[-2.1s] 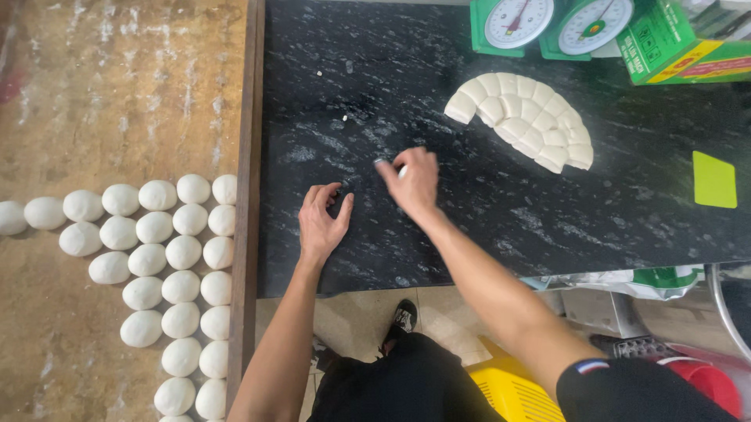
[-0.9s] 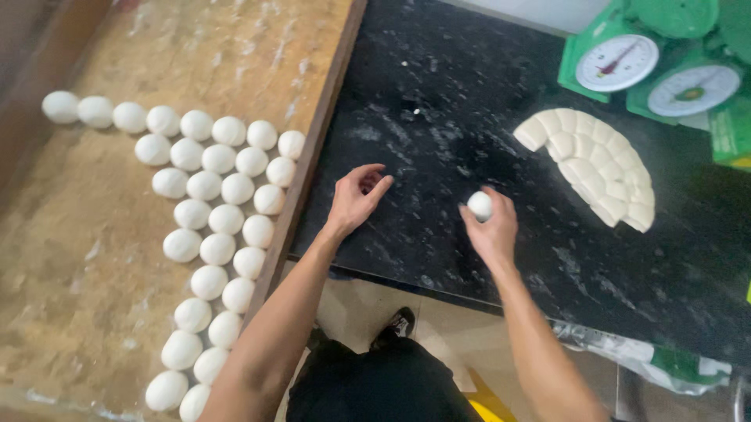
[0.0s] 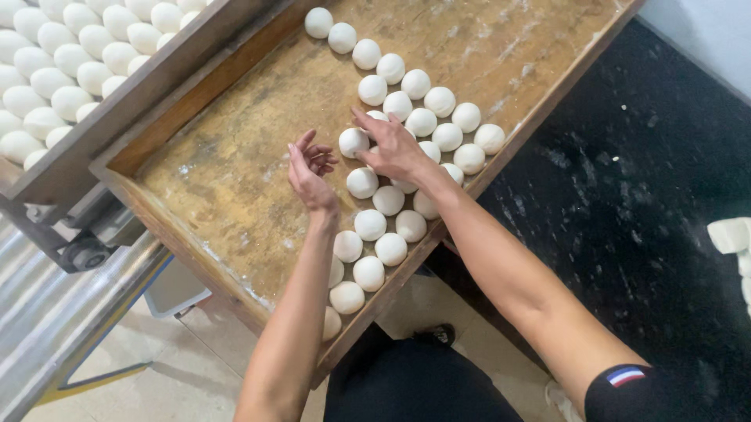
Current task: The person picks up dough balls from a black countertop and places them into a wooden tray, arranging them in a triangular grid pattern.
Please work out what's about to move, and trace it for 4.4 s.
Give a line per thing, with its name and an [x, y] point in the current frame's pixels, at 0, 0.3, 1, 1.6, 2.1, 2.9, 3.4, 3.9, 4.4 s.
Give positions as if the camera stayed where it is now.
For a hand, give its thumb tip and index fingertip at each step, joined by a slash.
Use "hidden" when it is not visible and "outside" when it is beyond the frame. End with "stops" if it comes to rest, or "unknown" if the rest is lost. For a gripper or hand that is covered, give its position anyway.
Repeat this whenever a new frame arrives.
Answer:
white dough ball: hidden hidden outside [676, 296] [621, 253] [625, 255] [627, 254] [609, 262] [427, 194]
left hand: [289, 148]/[313, 133] [456, 136]/[478, 136] [628, 266]/[619, 257] [602, 244]/[597, 234] [553, 215]/[553, 204] [555, 222]/[551, 209] [557, 223]/[552, 209] [555, 214]/[550, 194] [358, 142]/[359, 131]
right hand: [358, 152]/[355, 105] [526, 147]/[539, 127] outside [662, 290]/[688, 290] [595, 235]/[612, 243] [607, 240]/[620, 245] [609, 240]/[620, 249] [590, 272]/[611, 247] [422, 211]/[419, 176]

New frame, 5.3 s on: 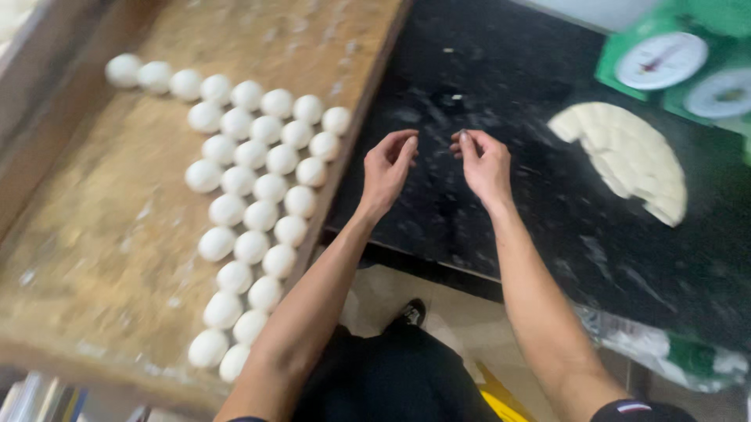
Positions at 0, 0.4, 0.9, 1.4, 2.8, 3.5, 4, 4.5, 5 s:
white dough ball: hidden [643, 193] [634, 217] [509, 171] [458, 189] [502, 155] [487, 180] [217, 192] [181, 202]
left hand: [413, 140]/[416, 133] [479, 172]/[475, 167] [492, 184]/[485, 175] [423, 161]/[423, 153] [425, 163]/[423, 155] [430, 164]/[424, 154] [372, 135]/[369, 121] [130, 195]/[141, 181] [175, 159]/[199, 143]
right hand: [459, 134]/[454, 134] [642, 187]/[659, 201] [639, 207]/[651, 220] [490, 165]/[507, 162] [446, 187]/[453, 181] [482, 150]/[492, 150] [472, 188]/[485, 165] [222, 207]/[194, 165] [255, 151]/[248, 120]

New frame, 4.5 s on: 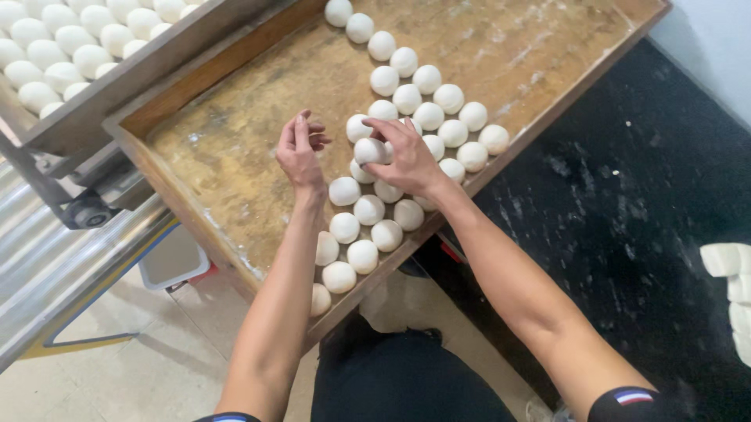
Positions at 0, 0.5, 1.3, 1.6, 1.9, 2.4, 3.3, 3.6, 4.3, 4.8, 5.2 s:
white dough ball: [370, 152] [343, 141] stops
white dough ball: hidden hidden hidden outside [740, 345] [636, 256] [635, 253] [635, 286] [635, 245] [632, 250] [677, 261]
white dough ball: hidden hidden [712, 290] [716, 296] [704, 313] [584, 235] [542, 199] [541, 198] [551, 200] stops
left hand: [300, 119]/[310, 112] [354, 109]/[374, 104] [610, 269]/[604, 254] [610, 271]/[604, 257] [610, 267]/[606, 251] [610, 209]/[592, 220] [550, 190]/[551, 178] [550, 195]/[553, 167] [550, 181]/[549, 164] [554, 184]/[549, 157] [563, 191]/[556, 151]
right hand: [366, 167]/[365, 120] [422, 134]/[430, 105] [745, 301]/[738, 313] [746, 309]/outside [719, 322]/[724, 342] [606, 240]/[621, 227] [611, 230]/[618, 244] [612, 267]/[630, 271] [605, 223]/[622, 235] [606, 234]/[619, 241] [656, 243]/[665, 249]

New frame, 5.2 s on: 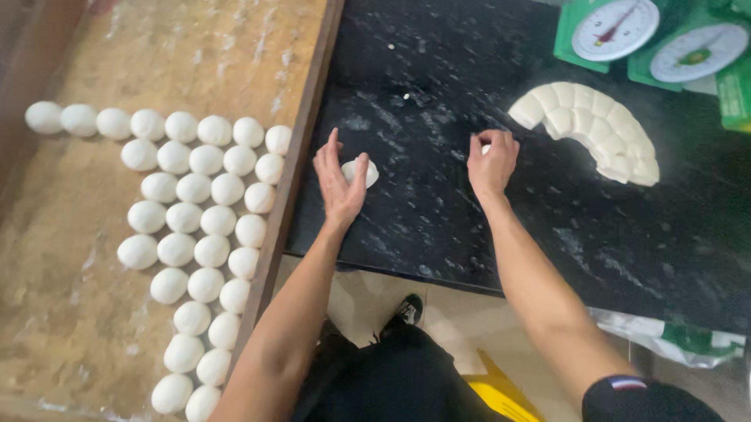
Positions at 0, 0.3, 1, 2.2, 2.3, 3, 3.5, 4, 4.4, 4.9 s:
white dough ball: [486, 149] [481, 180] [123, 176] [100, 192] stops
white dough ball: [361, 173] [361, 173] [361, 173] [437, 155] [416, 152] [394, 188] [391, 181] [400, 173] [424, 153] [321, 157]
left hand: [365, 157]/[334, 128] [301, 156]/[269, 130] [108, 221]/[97, 208] [350, 176]/[340, 163] [348, 177]/[338, 164] [345, 176]/[336, 164] [343, 173]/[334, 161] [344, 173]/[333, 159] [351, 172]/[337, 158] [187, 178]/[187, 165]
right hand: [471, 141]/[479, 141] [466, 190]/[482, 166] [138, 190]/[90, 150] [419, 147]/[434, 141] [392, 140]/[411, 140] [381, 191]/[388, 181] [371, 183]/[383, 175] [385, 172]/[392, 166] [403, 148]/[414, 147] [315, 179]/[309, 145]

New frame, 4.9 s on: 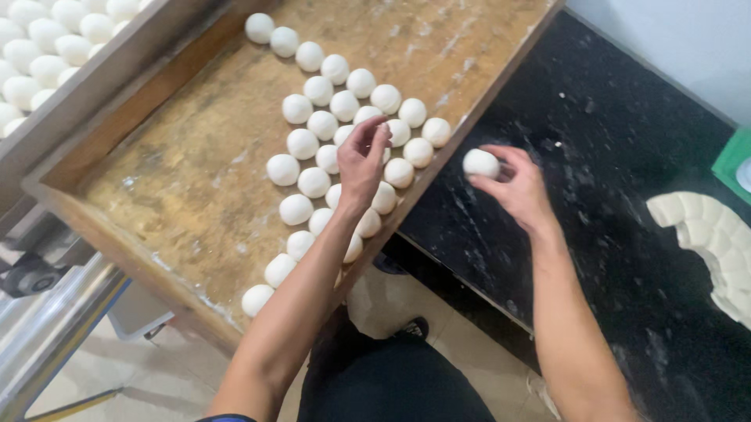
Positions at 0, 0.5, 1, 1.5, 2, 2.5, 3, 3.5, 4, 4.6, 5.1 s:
white dough ball: [480, 165] [282, 123] [290, 124] stops
white dough ball: hidden hidden hidden hidden hidden hidden hidden [620, 234] [610, 225] [664, 299] [607, 281]
segmented white dough slab: [716, 238] [716, 238] [716, 238] [662, 211] [708, 243] [705, 259] [734, 246] [549, 198] [544, 179] [538, 171] [547, 175]
left hand: [385, 129]/[386, 119] [243, 144]/[225, 132] [470, 147]/[479, 141] [625, 173]/[619, 153] [746, 233]/[741, 216] [712, 254]/[730, 216] outside [513, 203]/[526, 173] [569, 243]/[593, 219] [557, 231]/[588, 212] [550, 218]/[569, 189]
right hand: [474, 181]/[483, 151] [285, 132]/[257, 67] [536, 149]/[552, 131] [727, 262]/[742, 262] outside [740, 292]/outside outside [570, 251]/[574, 225] [595, 215]/[603, 221] [687, 293]/[679, 292] [591, 269]/[603, 273]

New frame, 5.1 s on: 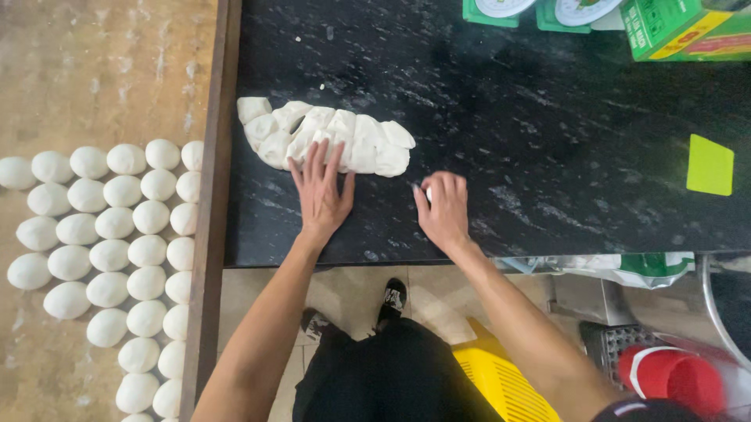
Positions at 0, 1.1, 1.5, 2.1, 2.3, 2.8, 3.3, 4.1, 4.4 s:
white dough ball: [429, 193] [445, 191] [435, 170] [461, 165] [367, 174] [67, 373] [79, 372] stops
small white dough piece: hidden hidden hidden hidden hidden hidden hidden [477, 159] [457, 158]
segmented white dough slab: [329, 137] [329, 137] [329, 137] [329, 137] [329, 137] [329, 137] [329, 137] [306, 145] [316, 138]
left hand: [350, 175]/[340, 142] [315, 183]/[299, 161] [315, 184]/[297, 161] [253, 203]/[224, 184] [142, 252]/[108, 243] outside [165, 230]/[150, 213] [369, 178]/[363, 148] [339, 185]/[335, 160]
right hand: [415, 190]/[426, 186] [434, 188]/[443, 178] [420, 168]/[429, 164] [447, 174]/[461, 147] [360, 192]/[360, 160] [92, 374]/[8, 365] [321, 128]/[322, 115] [481, 139]/[479, 141] [437, 146]/[453, 148]

